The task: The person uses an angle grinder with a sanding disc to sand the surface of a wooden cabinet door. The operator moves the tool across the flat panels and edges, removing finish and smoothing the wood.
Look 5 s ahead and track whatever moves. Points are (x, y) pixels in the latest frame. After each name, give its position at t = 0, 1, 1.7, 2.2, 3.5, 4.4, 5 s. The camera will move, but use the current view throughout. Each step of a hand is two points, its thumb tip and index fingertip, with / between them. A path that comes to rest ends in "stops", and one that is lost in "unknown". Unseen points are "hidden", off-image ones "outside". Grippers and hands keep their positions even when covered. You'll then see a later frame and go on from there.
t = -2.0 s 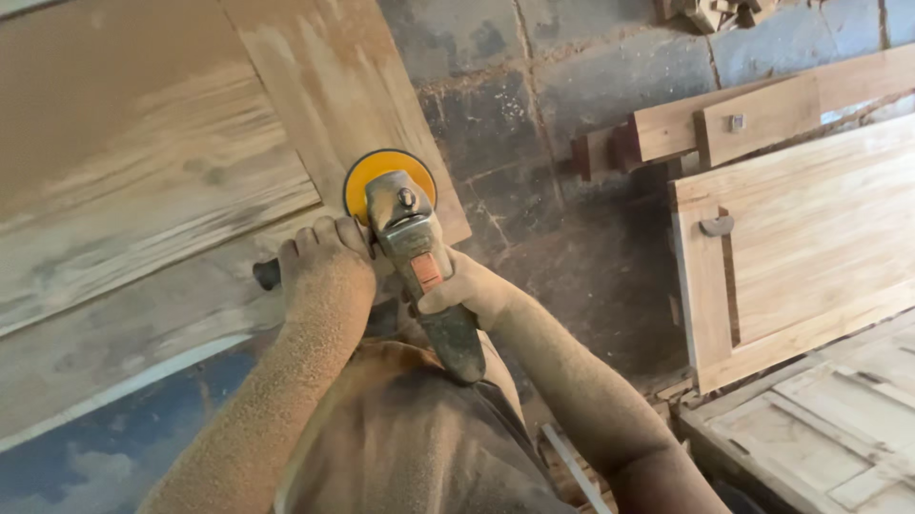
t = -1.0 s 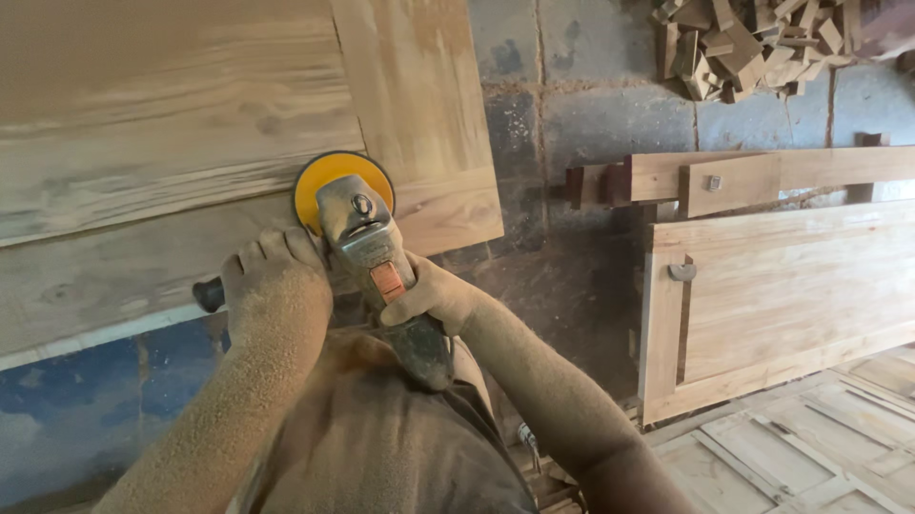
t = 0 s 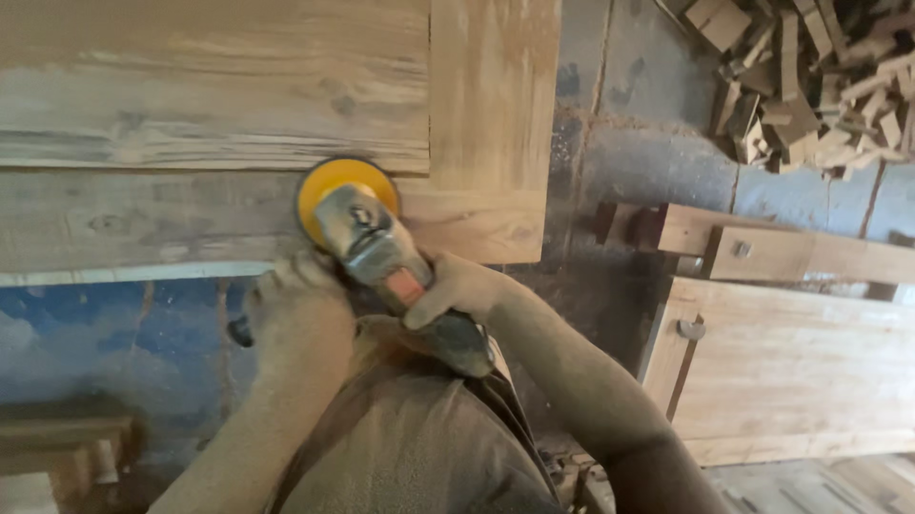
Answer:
angle grinder with yellow sanding disc: (387, 268) (488, 284) (529, 314) (440, 302) (431, 270) (317, 287) (580, 253)
left hand: (327, 296)/(298, 268) (422, 296)/(410, 273) (470, 318)/(466, 270) (386, 305)/(366, 285) (374, 250)/(354, 242) (265, 313)/(236, 291) (545, 215)/(552, 183)
right hand: (415, 325)/(382, 266) (506, 341)/(466, 296) (528, 377)/(500, 337) (455, 365)/(428, 302) (435, 332)/(411, 278) (362, 351)/(332, 290) (567, 296)/(555, 253)

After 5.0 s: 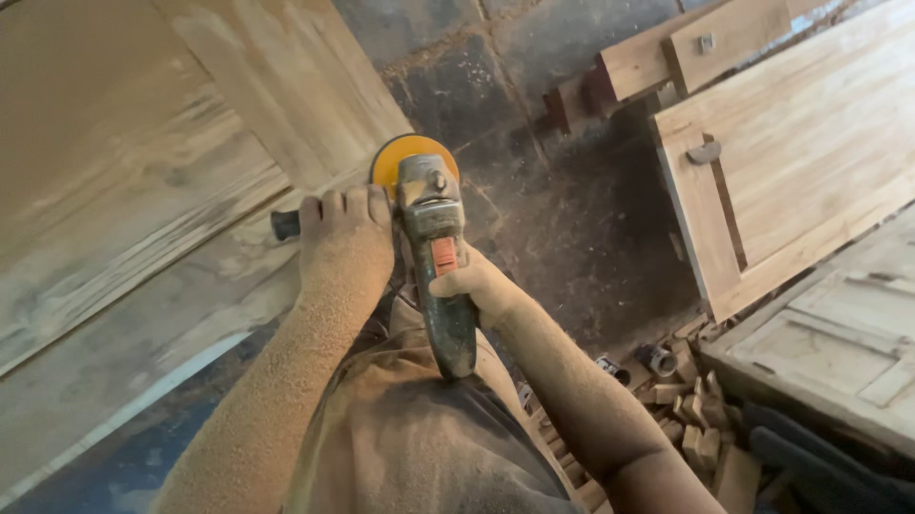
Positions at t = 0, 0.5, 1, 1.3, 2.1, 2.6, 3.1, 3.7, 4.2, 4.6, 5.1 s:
angle grinder with yellow sanding disc: (436, 237) (317, 299) (168, 367) (89, 415) (176, 314) (188, 303) (195, 305) (233, 274) (209, 274) (115, 354) (10, 409)
left hand: (376, 223)/(368, 187) (256, 324)/(231, 297) (156, 404)/(109, 398) (69, 465)/(29, 462) (148, 377)/(122, 373) (179, 361)/(152, 363) (172, 362)/(152, 360) (195, 330)/(173, 327) (182, 335)/(141, 323) (114, 407)/(68, 408) (6, 466)/outside
right hand: (439, 287)/(418, 247) (342, 352)/(309, 308) (191, 415)/(163, 373) (125, 444)/(113, 420) (226, 332)/(206, 313) (229, 329)/(224, 318) (239, 335)/(234, 315) (288, 306)/(272, 283) (267, 294)/(247, 268) (154, 371)/(156, 354) (52, 425)/(60, 413)

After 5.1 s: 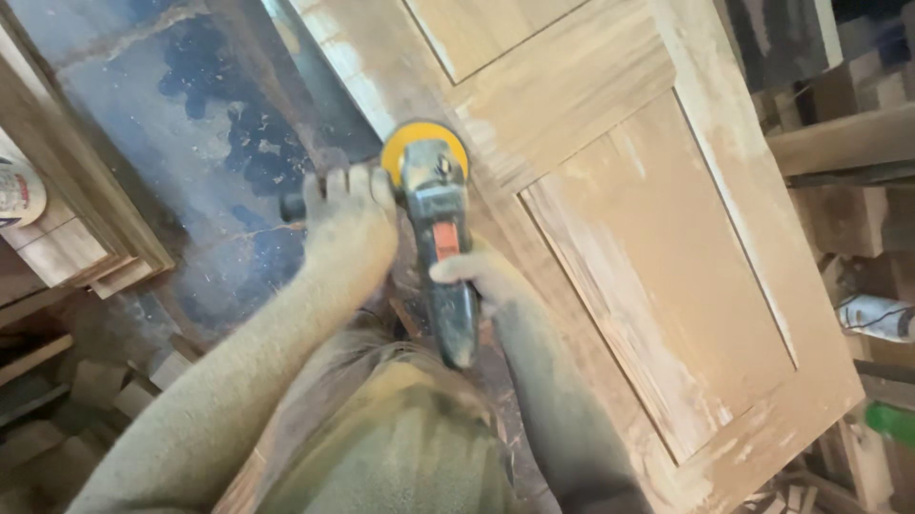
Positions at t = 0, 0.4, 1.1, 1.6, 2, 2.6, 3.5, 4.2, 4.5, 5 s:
angle grinder with yellow sanding disc: (440, 224) (450, 224) (495, 302) (503, 328) (516, 341) (527, 352) (529, 361) (584, 424) (563, 398) (434, 212)
left hand: (379, 215)/(371, 175) (389, 206)/(382, 180) (438, 291)/(434, 269) (452, 322)/(443, 301) (470, 328)/(459, 309) (474, 337)/(471, 316) (475, 338)/(474, 317) (561, 388)/(565, 369) (529, 364)/(533, 344) (371, 194)/(371, 161)
right hand: (440, 274)/(423, 245) (451, 269)/(433, 237) (498, 353)/(471, 310) (503, 380)/(478, 336) (515, 397)/(486, 338) (526, 406)/(503, 349) (529, 419)/(513, 335) (565, 466)/(552, 413) (548, 441)/(531, 386) (433, 269)/(426, 221)

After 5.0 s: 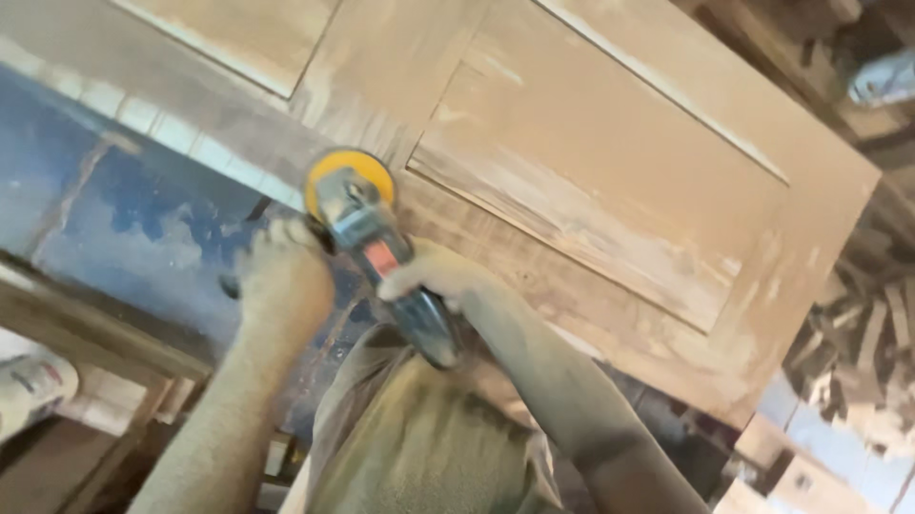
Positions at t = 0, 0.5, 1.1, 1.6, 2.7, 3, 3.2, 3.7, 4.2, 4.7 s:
angle grinder with yellow sanding disc: (370, 243) (425, 249) (446, 270) (449, 276) (462, 287) (466, 288) (475, 292) (513, 309) (568, 340) (604, 353)
left hand: (309, 260)/(293, 234) (362, 252)/(352, 230) (383, 274)/(377, 253) (389, 271)/(382, 256) (405, 280)/(399, 261) (411, 276)/(405, 265) (420, 281)/(414, 268) (471, 288)/(460, 280) (519, 319)/(519, 304) (559, 326)/(563, 313)
right hand: (393, 290)/(371, 254) (441, 301)/(419, 263) (459, 320)/(437, 277) (458, 329)/(437, 281) (469, 338)/(448, 292) (471, 339)/(449, 296) (481, 344)/(459, 300) (520, 362)/(493, 315) (572, 391)/(544, 343) (602, 401)/(574, 345)

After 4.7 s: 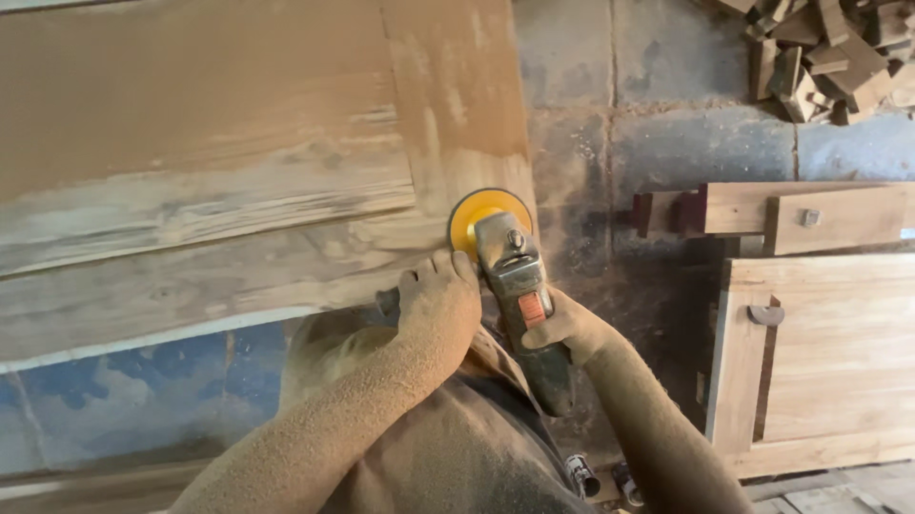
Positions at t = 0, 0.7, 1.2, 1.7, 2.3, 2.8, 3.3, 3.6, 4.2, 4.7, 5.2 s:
angle grinder with yellow sanding disc: (519, 287) (501, 274) (482, 276) (470, 275) (412, 267) (559, 300) (503, 300) (444, 299) (431, 294) (506, 282) (508, 285)
left hand: (459, 286)/(454, 271) (467, 235)/(449, 225) (440, 245)/(422, 238) (424, 248)/(405, 246) (361, 276)/(339, 260) (521, 271)/(536, 238) (473, 265)/(479, 241) (400, 269)/(406, 242) (374, 285)/(370, 260) (499, 268)/(477, 234) (483, 225)/(476, 224)
right hand: (530, 342)/(494, 291) (495, 322)/(483, 280) (483, 333)/(469, 283) (477, 337)/(459, 286) (439, 327)/(412, 274) (548, 346)/(534, 298) (484, 350)/(486, 302) (423, 351)/(428, 303) (422, 359)/(421, 307) (487, 326)/(483, 284) (487, 330)/(486, 283)

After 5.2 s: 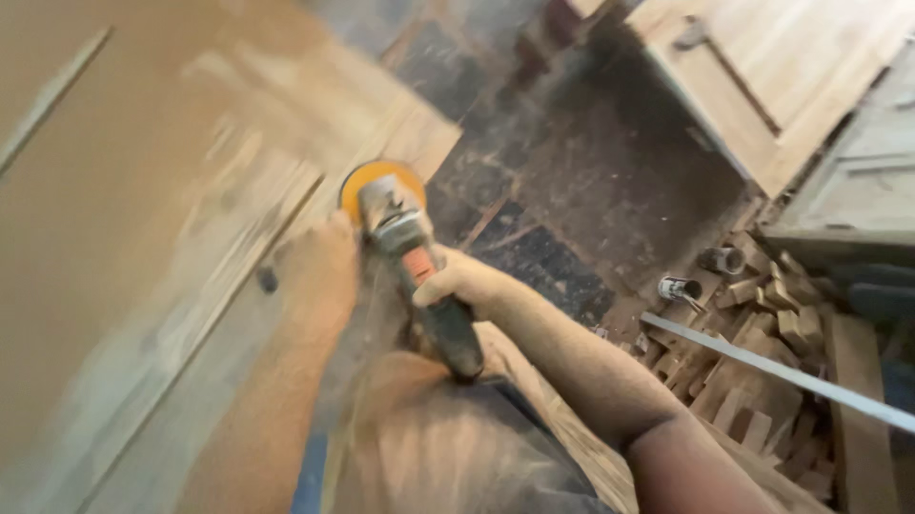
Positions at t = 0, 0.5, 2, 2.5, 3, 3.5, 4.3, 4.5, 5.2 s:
angle grinder with yellow sanding disc: (409, 250) (378, 284) (169, 483) (200, 446) (217, 434) (224, 423) (236, 406) (245, 399) (276, 351)
left hand: (342, 232)/(340, 235) (316, 291)/(308, 297) outside (229, 483)/(187, 493) (236, 476)/(198, 483) (243, 466)/(202, 475) (252, 450)/(216, 458) (257, 442)/(223, 451) (274, 403)/(242, 401)
right hand: (419, 299)/(396, 264) (407, 328)/(378, 304) (202, 487)/(192, 478) (225, 466)/(224, 450) (252, 445)/(243, 433) (256, 438)/(254, 420) (271, 421)/(262, 403) (283, 415)/(278, 396) (321, 374)/(316, 353)

